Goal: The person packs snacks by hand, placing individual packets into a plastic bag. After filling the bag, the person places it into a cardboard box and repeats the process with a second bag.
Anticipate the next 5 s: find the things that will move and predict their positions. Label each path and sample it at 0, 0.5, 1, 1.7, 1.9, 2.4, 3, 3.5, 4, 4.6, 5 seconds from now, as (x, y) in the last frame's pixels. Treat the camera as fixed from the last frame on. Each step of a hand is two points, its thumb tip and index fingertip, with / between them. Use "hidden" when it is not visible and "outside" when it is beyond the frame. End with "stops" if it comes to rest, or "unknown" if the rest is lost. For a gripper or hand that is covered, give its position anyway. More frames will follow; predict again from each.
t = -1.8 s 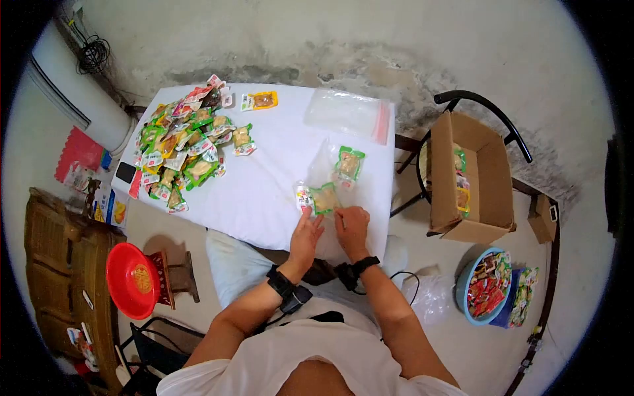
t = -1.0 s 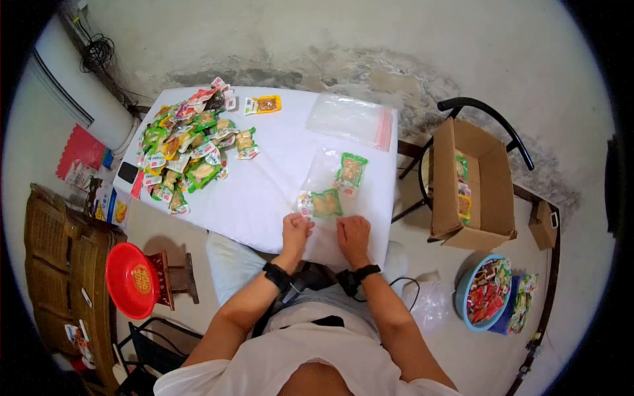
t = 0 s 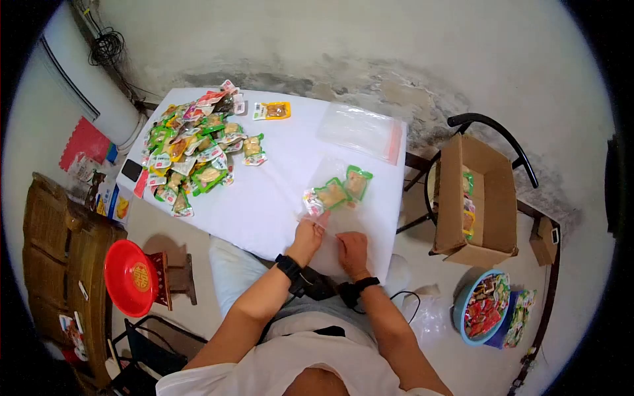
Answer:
green snack packet with white label: (326, 196) (340, 197) (323, 185) (327, 181) stops
yellow snack packet: (175, 149) (175, 149) (175, 149) (175, 149) (175, 149) (175, 151) (228, 163) (266, 201) (265, 200) (266, 201) (238, 206)
left hand: (316, 212)/(319, 210) (337, 211)/(341, 215) (324, 202)/(327, 201) (335, 216)/(330, 214) (312, 224)/(317, 217) (193, 172)/(185, 159) (228, 198)/(221, 178) (241, 211)/(241, 206) (277, 209)/(283, 211) (272, 194)/(277, 181) (235, 190)/(236, 187)

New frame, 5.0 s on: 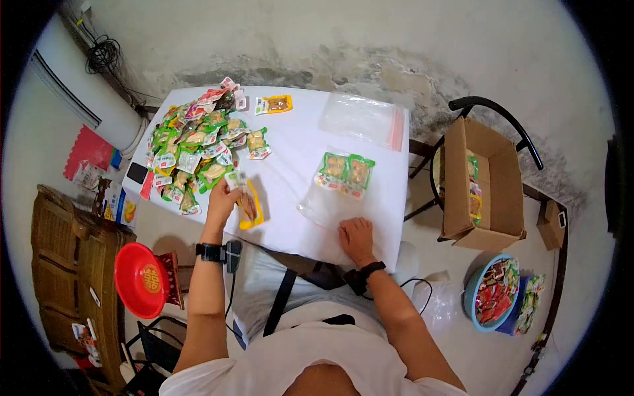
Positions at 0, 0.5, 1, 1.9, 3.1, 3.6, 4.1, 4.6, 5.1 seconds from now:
yellow snack packet: (245, 200) (306, 222) (307, 247) (318, 224) (337, 180) (336, 179) (335, 172) stops
left hand: (241, 184)/(242, 181) (289, 233)/(289, 225) (287, 252)/(293, 244) (308, 223)/(314, 220) (333, 189)/(327, 177) (329, 197)/(332, 196) (324, 187)/(313, 176) (313, 222)/(316, 212) (209, 149)/(209, 145)
right hand: (341, 228)/(342, 222) (332, 233)/(335, 225) (331, 236)/(329, 239) (342, 217)/(343, 214) (338, 221)/(339, 219) (341, 223)/(341, 220) (341, 222)/(341, 219) (344, 225)/(344, 219) (342, 228)/(341, 224)

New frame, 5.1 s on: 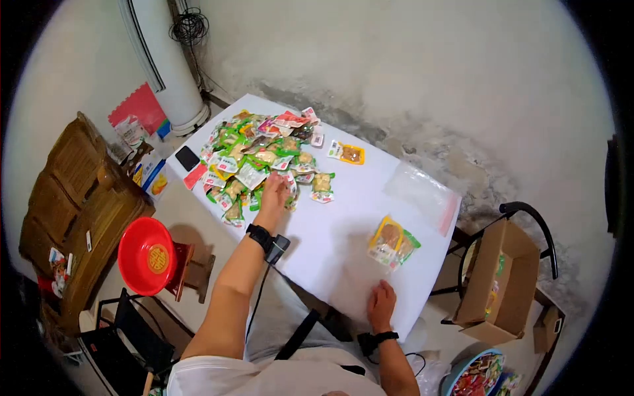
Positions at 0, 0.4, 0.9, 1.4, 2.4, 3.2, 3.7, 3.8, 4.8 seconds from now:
green packet with pale snack: (281, 181) (282, 180) (315, 241) (318, 246) (365, 273) (396, 254) stops
left hand: (279, 175)/(278, 169) (277, 171)/(281, 164) (297, 244)/(304, 241) (314, 251)/(303, 242) (353, 271)/(355, 264) (380, 254)/(385, 246) (382, 261)/(392, 244) (379, 260)/(384, 247) (374, 273)/(382, 263)
right hand: (375, 291)/(375, 287) (373, 292)/(373, 287) (374, 291)/(376, 288) (376, 287)/(380, 285) (382, 280)/(384, 278) (377, 283)/(379, 281) stops

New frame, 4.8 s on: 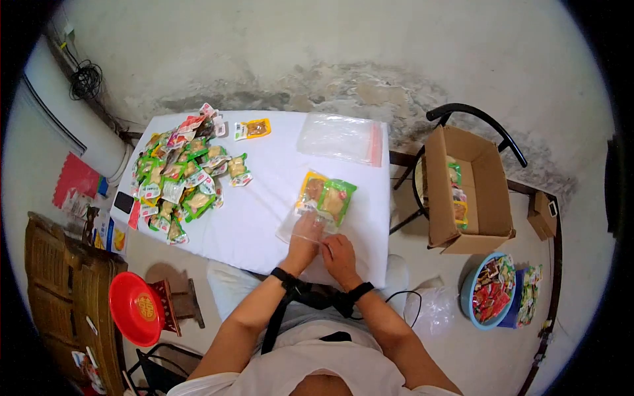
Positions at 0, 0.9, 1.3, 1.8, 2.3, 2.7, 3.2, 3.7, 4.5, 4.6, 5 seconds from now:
clear packet with dark snack: (173, 191) (173, 191) (173, 191) (166, 182) (167, 176) (250, 219) (255, 226) (255, 226) (295, 247) (301, 239) (313, 209)
left hand: (318, 231)/(321, 218) (307, 241)/(312, 228) (207, 214)/(203, 204) (181, 189)/(172, 177) (183, 180)/(170, 166) (266, 262)/(266, 242) (264, 247)/(247, 238) (251, 242)/(248, 240) (284, 267)/(282, 260) (293, 258)/(290, 251) (306, 231)/(306, 222)
right hand: (324, 243)/(325, 240) (325, 248)/(323, 242) (325, 250)/(324, 241) (322, 250)/(323, 241) (321, 252)/(321, 243) (322, 251)/(322, 242) (321, 251)/(323, 241) (315, 251)/(315, 241) (316, 233)/(317, 231) stops

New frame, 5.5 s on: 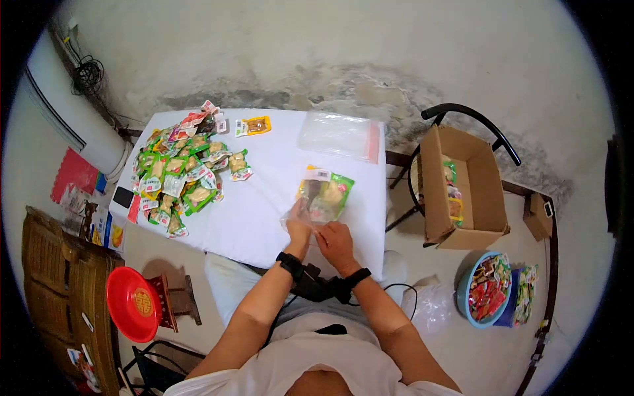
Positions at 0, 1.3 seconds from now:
left hand: (307, 207)/(302, 196) (283, 239)/(291, 230)
right hand: (316, 230)/(317, 227) (334, 249)/(333, 248)

